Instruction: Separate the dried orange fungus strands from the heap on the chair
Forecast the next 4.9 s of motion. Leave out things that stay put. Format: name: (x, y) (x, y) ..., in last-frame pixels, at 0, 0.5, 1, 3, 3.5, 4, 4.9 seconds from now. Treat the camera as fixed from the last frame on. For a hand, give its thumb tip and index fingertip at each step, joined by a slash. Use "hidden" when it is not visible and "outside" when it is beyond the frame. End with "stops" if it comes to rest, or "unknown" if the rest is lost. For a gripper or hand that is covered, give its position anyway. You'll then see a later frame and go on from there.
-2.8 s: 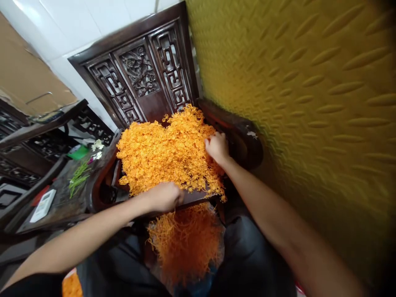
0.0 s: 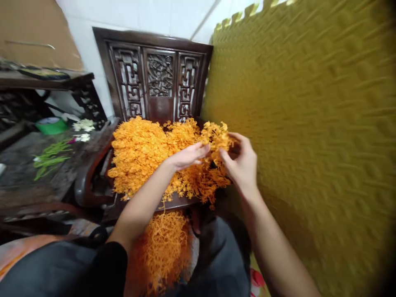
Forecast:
branching orange strand bunch: (213, 139) (200, 125) (190, 115) (68, 89) (88, 143) (108, 196) (104, 205)
right hand: (222, 147)/(226, 134) (200, 162)/(195, 162) (209, 149)/(222, 136) unknown

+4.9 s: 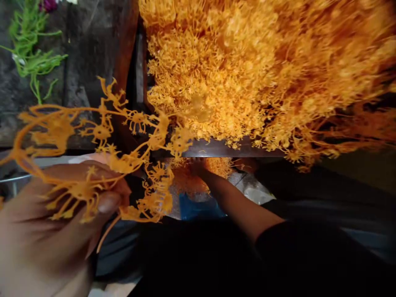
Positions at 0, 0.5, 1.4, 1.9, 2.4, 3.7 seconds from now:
branching orange strand bunch: (173, 186) (173, 203) (259, 146) (223, 130) (237, 119) (218, 124)

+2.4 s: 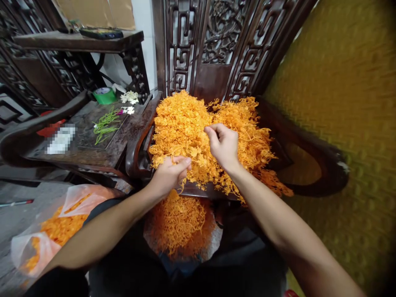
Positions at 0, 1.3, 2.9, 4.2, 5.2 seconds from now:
branching orange strand bunch: (183, 163) (172, 163) (170, 171) (180, 181) (187, 184)
left hand: (192, 162)/(188, 175) (181, 153)/(182, 163) (180, 168)/(177, 180) (187, 186)/(178, 198) (189, 193)/(183, 195)
right hand: (211, 125)/(211, 132) (211, 142)/(209, 139) (228, 123)/(231, 135) (215, 133)/(220, 142) (181, 192)/(184, 187)

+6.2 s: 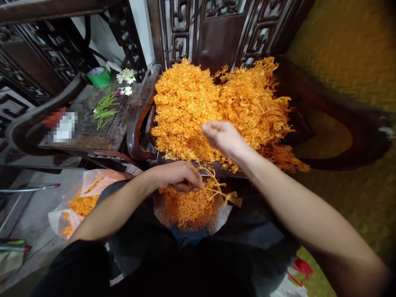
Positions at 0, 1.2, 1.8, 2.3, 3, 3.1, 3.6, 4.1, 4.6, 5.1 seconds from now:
branching orange strand bunch: (207, 186) (194, 167) (209, 157) (225, 181) (189, 152) (188, 155) (186, 159) (187, 157) (173, 156) (173, 148)
left hand: (205, 192)/(194, 195) (190, 172)/(182, 180) (207, 158)/(195, 168) (225, 187)/(210, 190) (191, 135)/(203, 136) (189, 134)/(203, 136) (187, 135)/(195, 151) (191, 140)/(197, 149) (172, 133)/(181, 138) (167, 121)/(177, 118)
right hand: (202, 122)/(212, 134) (194, 125)/(203, 124) (209, 152)/(204, 153) (244, 115)/(249, 125) (197, 145)/(195, 135) (187, 150)/(187, 138) (191, 147)/(191, 149) (223, 122)/(221, 122) (222, 122)/(227, 124) (187, 147)/(192, 156)

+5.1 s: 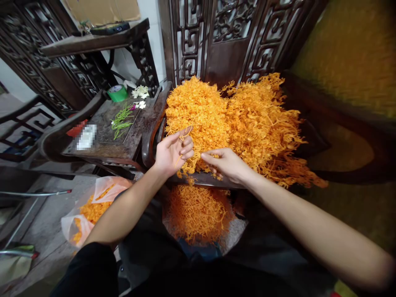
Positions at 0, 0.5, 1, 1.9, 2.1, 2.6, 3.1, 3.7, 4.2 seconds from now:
branching orange strand bunch: (186, 157) (187, 156) (173, 161) (168, 146) (169, 154) (176, 145) (205, 149) (191, 152) (197, 162)
left hand: (181, 131)/(190, 129) (190, 137)/(197, 130) (181, 136)/(190, 129) (179, 132)/(189, 128) (174, 130)/(185, 127) (181, 135)/(187, 134) (210, 177)/(226, 173) (204, 148)/(198, 142) (193, 160)/(190, 166)
right hand: (199, 156)/(204, 164) (195, 159)/(194, 143) (239, 118)/(239, 119) unknown

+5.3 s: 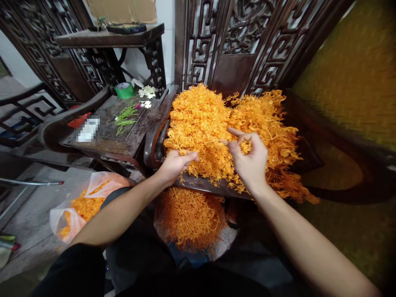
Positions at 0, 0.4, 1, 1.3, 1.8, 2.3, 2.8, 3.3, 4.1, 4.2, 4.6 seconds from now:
branching orange strand bunch: (198, 155) (199, 155) (203, 153) (206, 152) (202, 151) (200, 163) (199, 169) (205, 162) (213, 160) (214, 159) (187, 168)
left hand: (201, 150)/(199, 161) (208, 155)/(202, 165) (205, 157)/(202, 166) (209, 156)/(205, 164) (201, 153)/(198, 162) (203, 167)/(198, 173) (205, 175)/(196, 183) (205, 165)/(199, 171) (215, 166)/(209, 175) (215, 165)/(210, 176) (207, 161)/(207, 165)
right hand: (229, 140)/(238, 147) (213, 143)/(211, 138) (218, 144)/(215, 138) (213, 135)/(216, 135) (231, 129)/(229, 125) (206, 156)/(214, 153) (235, 131)/(237, 125) (227, 119)/(224, 136) (220, 143)/(216, 144) (227, 140)/(223, 142) (229, 143)/(234, 140)

